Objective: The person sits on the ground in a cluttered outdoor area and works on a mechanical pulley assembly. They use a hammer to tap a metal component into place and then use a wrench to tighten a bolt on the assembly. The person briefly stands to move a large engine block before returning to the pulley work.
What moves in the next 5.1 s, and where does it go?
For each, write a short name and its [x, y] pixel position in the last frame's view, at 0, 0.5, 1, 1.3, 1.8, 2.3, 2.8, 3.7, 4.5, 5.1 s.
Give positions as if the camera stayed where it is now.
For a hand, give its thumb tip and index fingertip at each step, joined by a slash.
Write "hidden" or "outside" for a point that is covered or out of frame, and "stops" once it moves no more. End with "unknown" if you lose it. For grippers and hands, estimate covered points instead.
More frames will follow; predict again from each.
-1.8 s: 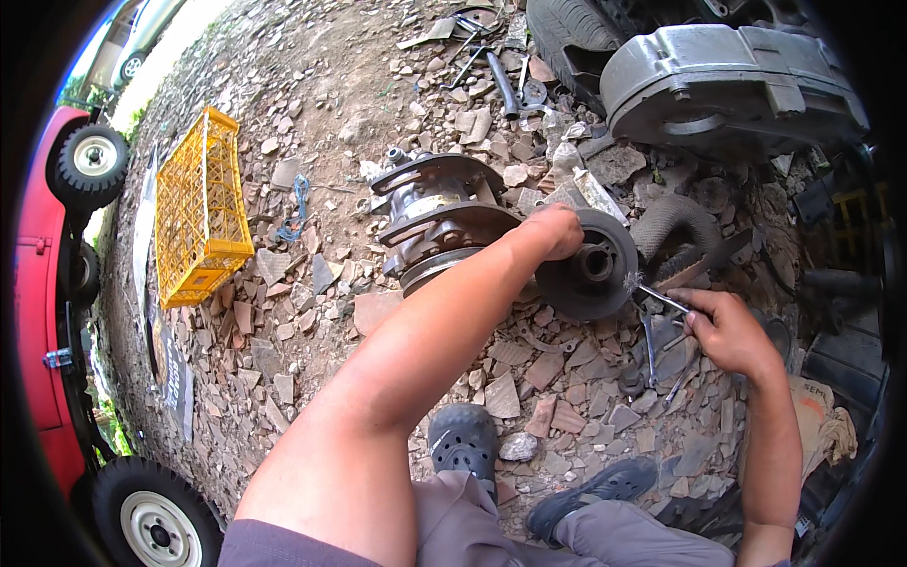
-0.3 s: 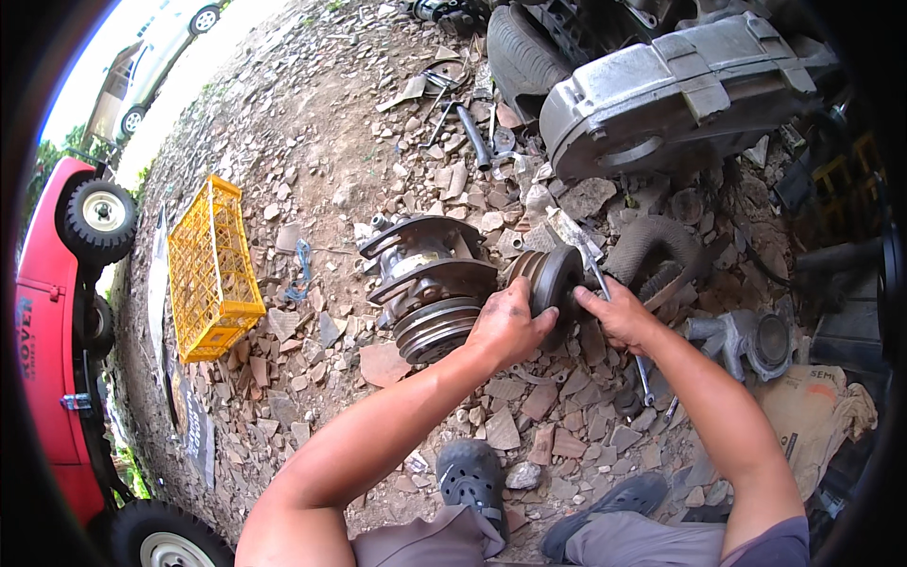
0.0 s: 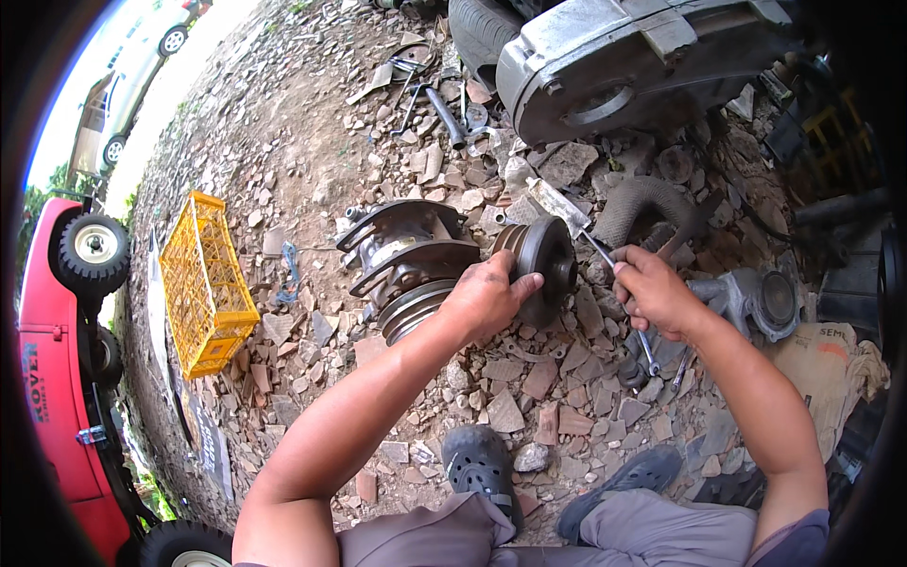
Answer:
small metal-handled wire brush: [604, 252] [562, 296] [565, 315] [589, 260] [573, 268] [565, 298] [574, 325] [568, 319] [581, 322] [551, 311]
left hand: [539, 277]/[512, 273] [532, 266]/[512, 271] [533, 265]/[512, 270] [537, 263]/[515, 268] [533, 265]/[512, 268] [532, 269]/[510, 269] [529, 269]/[504, 273] [524, 272]/[497, 273] [523, 276]/[495, 276] [521, 277]/[492, 279]
right hand: [617, 263]/[606, 266] [578, 329]/[571, 300] [591, 348]/[579, 323] [606, 277]/[597, 258] [596, 296]/[589, 276] [599, 342]/[589, 321] [603, 343]/[593, 330] [599, 341]/[589, 326] [602, 334]/[598, 331] [577, 335]/[570, 332]

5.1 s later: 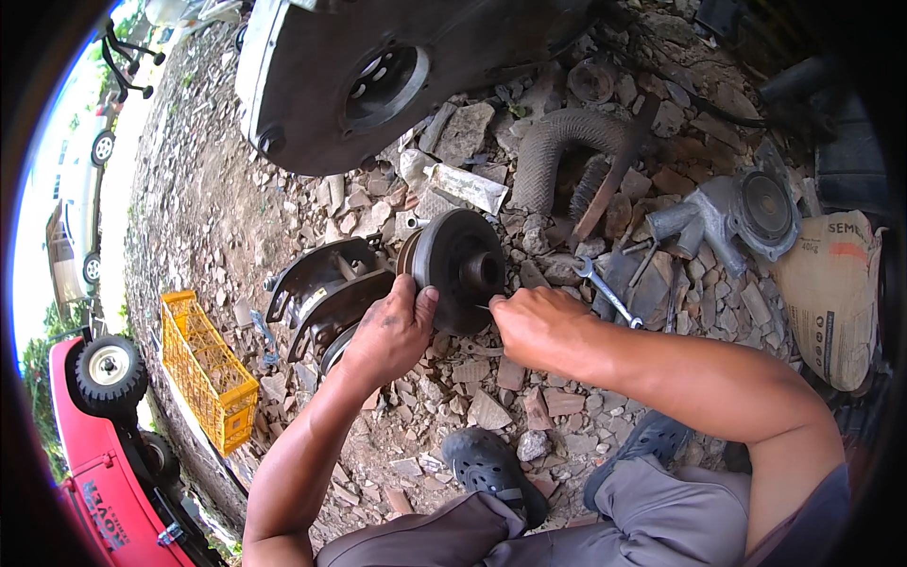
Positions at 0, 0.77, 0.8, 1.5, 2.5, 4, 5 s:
dark round crankshaft pulley: [456, 271] [455, 272] [457, 270] [451, 264] [437, 232] [433, 227] [446, 225]
small metal-handled wire brush: [488, 308] [496, 302] [505, 298] [522, 299] [471, 247] [475, 240] [549, 194]
left hand: [434, 290]/[412, 297] [436, 287]/[414, 295] [435, 288]/[413, 295] [421, 251]/[401, 252] [387, 200]/[378, 216] [381, 209]/[379, 207] [391, 196]/[382, 209]
right hand: [522, 326]/[517, 322] [541, 310]/[534, 302] [547, 307]/[541, 301] [551, 306]/[531, 288] [528, 267]/[482, 245] [532, 263]/[484, 238] [583, 214]/[546, 184]

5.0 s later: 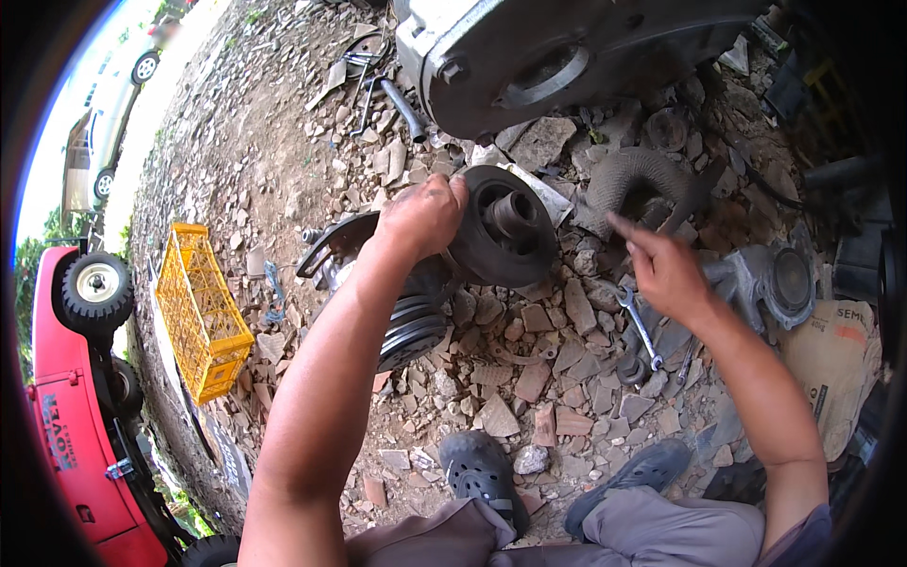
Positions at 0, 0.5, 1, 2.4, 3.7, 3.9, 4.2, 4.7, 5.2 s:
small metal-handled wire brush: [609, 221] [523, 249] [512, 248] [560, 210] [568, 205] [558, 210] [571, 227] [542, 227] [593, 339]
left hand: [458, 184]/[439, 195] [455, 186]/[432, 199] [437, 193]/[428, 197] [449, 187]/[428, 200] [441, 185]/[422, 194] [445, 183]/[425, 193] [450, 184]/[434, 191] [445, 182]/[437, 185] [440, 187]/[442, 185]
right hand: [635, 246]/[610, 211] [576, 275]/[535, 243] [565, 281]/[523, 246] [597, 245]/[567, 208] [586, 240]/[565, 212] [588, 237]/[558, 212] [599, 242]/[577, 222] [603, 238]/[565, 221] [639, 280]/[624, 269]

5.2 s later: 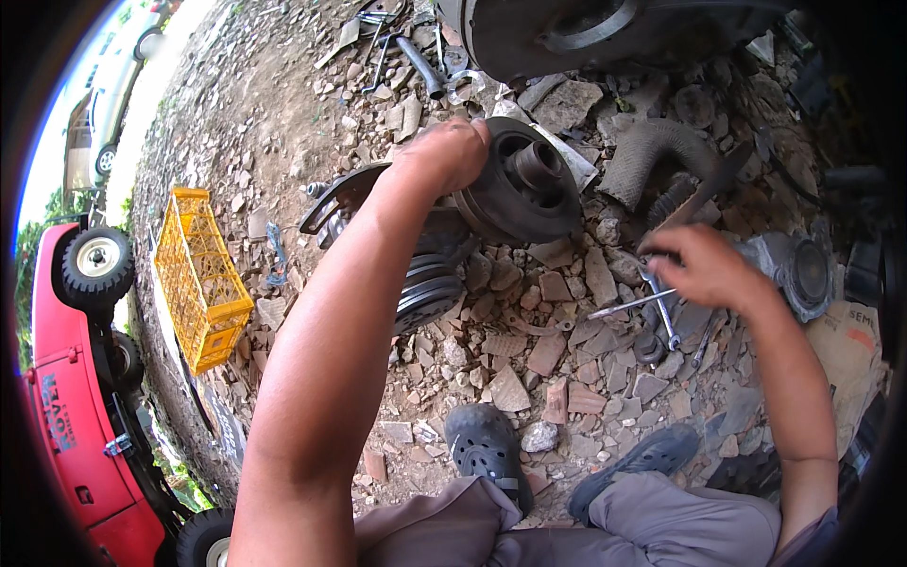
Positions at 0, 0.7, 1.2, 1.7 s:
dark round crankshaft pulley: [520, 181] [520, 180] [524, 187] [542, 184]
large wooden wire brush: [696, 201] [682, 171] [589, 192] [611, 205]
left hand: [467, 139]/[467, 139] [466, 142]/[456, 145] [472, 157]/[466, 161] [499, 152]/[498, 154]
right hand: [670, 255]/[654, 243] [708, 221]/[710, 168] [588, 219]/[601, 168] [617, 212]/[613, 177]

